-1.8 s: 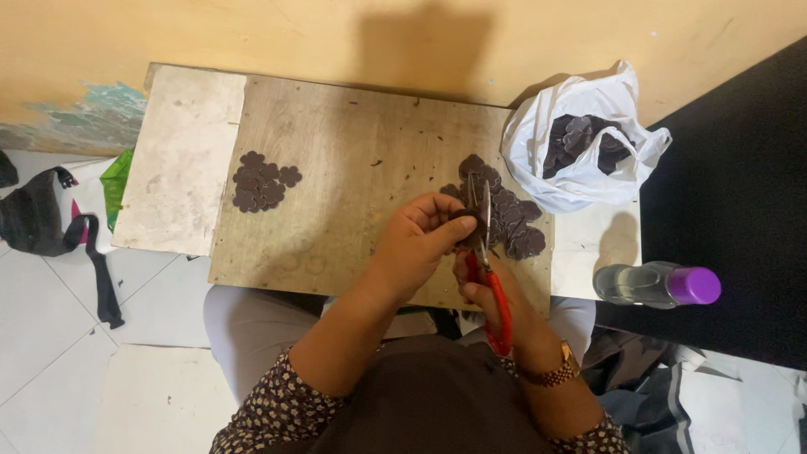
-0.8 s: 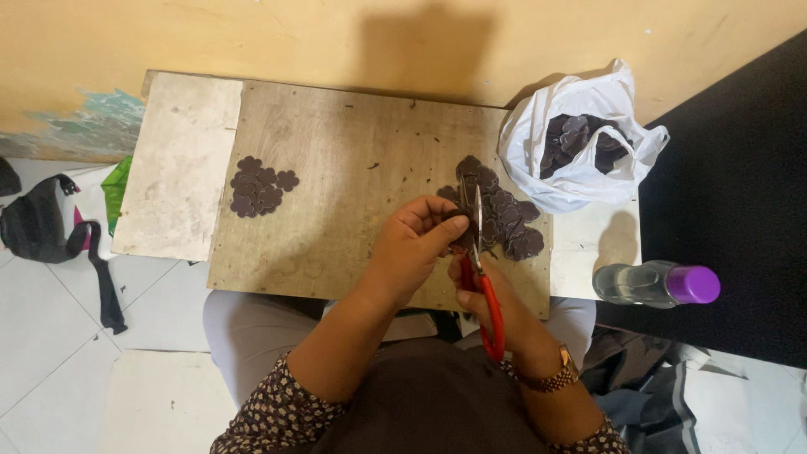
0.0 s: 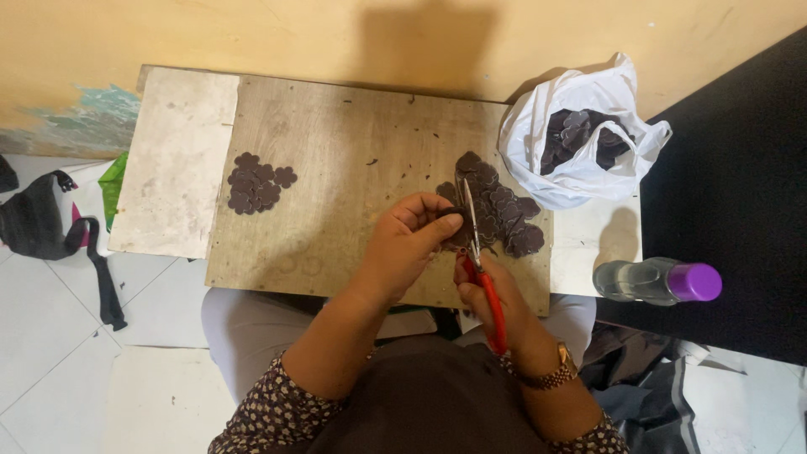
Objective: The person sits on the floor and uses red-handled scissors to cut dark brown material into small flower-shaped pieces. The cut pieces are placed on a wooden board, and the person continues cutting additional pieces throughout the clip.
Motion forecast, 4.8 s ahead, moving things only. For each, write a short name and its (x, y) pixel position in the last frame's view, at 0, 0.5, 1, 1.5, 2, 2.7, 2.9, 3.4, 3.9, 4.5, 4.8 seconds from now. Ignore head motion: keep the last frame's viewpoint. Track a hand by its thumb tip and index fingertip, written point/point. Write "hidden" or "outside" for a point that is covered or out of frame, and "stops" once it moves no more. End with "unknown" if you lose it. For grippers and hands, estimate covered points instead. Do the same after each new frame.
red-handled scissors: (478, 265) (474, 264) (472, 265) (469, 263) (466, 264) stops
dark brown flower-shaped piece: (455, 227) (449, 227) (441, 223) (434, 215) (431, 215) (424, 211) stops
left hand: (452, 219)/(454, 212) (447, 217)/(452, 213) (444, 215)/(449, 211) (442, 218)/(443, 209) (439, 219)/(438, 210) (431, 215)/(429, 209) (431, 217)/(432, 210) (429, 212)/(428, 202) (434, 222)/(424, 199) (433, 216)/(422, 197) (428, 217)/(418, 195)

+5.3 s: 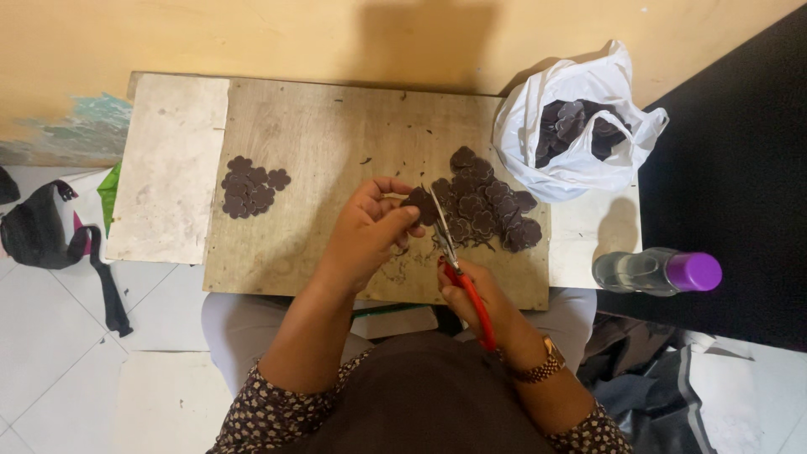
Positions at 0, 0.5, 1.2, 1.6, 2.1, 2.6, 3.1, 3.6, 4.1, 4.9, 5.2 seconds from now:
dark brown flower-shaped piece: (420, 207) (420, 207) (425, 215) (421, 220) (425, 223) (431, 224) (424, 226) (428, 226) (433, 228) (422, 226) (420, 225)
left hand: (412, 210)/(410, 192) (423, 218)/(431, 217) (429, 227)/(435, 225) (425, 230)/(423, 241) (426, 234)/(419, 247) (432, 233)/(432, 244) (426, 234)/(430, 234) (426, 227)/(427, 223) (434, 229)/(434, 227) (425, 231)/(413, 215) (424, 232)/(406, 216)
right hand: (444, 291)/(450, 294) (444, 295)/(448, 296) (445, 299)/(448, 295) (444, 302)/(447, 295) (442, 307)/(446, 296) (444, 304)/(442, 294) stops

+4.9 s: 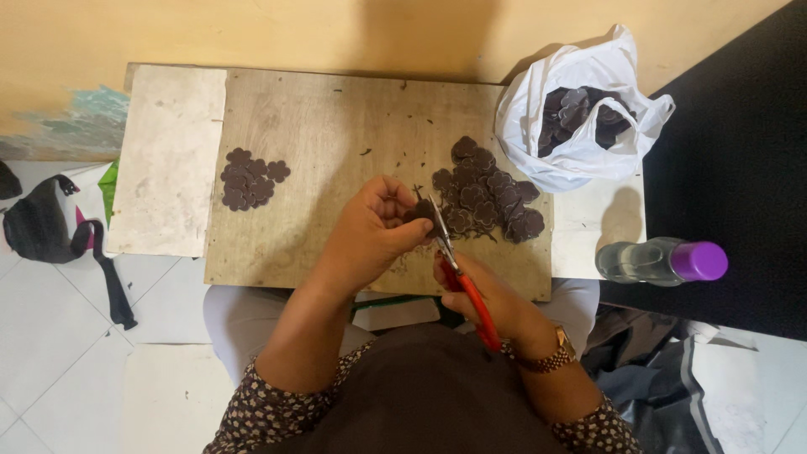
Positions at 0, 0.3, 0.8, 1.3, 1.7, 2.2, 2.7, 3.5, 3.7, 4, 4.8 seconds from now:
dark brown flower-shaped piece: (422, 217) (420, 216) (423, 215) (439, 224) (449, 224) (445, 225) (441, 225) (432, 223) stops
left hand: (426, 222)/(414, 206) (424, 222)/(406, 207) (425, 219)/(409, 201) (440, 226)/(440, 221) (449, 229)/(448, 222) (445, 223)/(447, 219) (442, 222)/(442, 217) (434, 218)/(437, 213) (430, 215)/(434, 210) (429, 213)/(434, 208) (435, 216)/(438, 216)
right hand: (440, 302)/(438, 279) (444, 298)/(441, 283) (447, 294)/(447, 285) (448, 293)/(432, 262) (449, 288)/(439, 264) (449, 289)/(450, 278) (451, 286)/(452, 280) stops

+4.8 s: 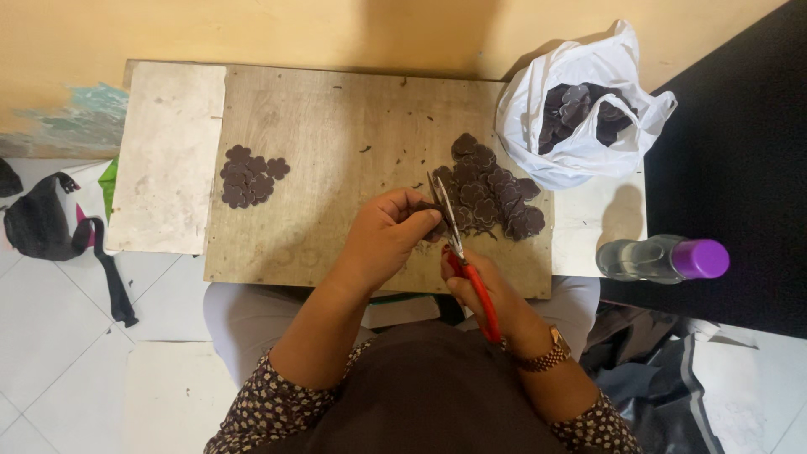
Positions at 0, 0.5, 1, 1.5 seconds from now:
dark brown flower-shaped piece: (430, 219) (426, 218) (420, 210) (421, 204)

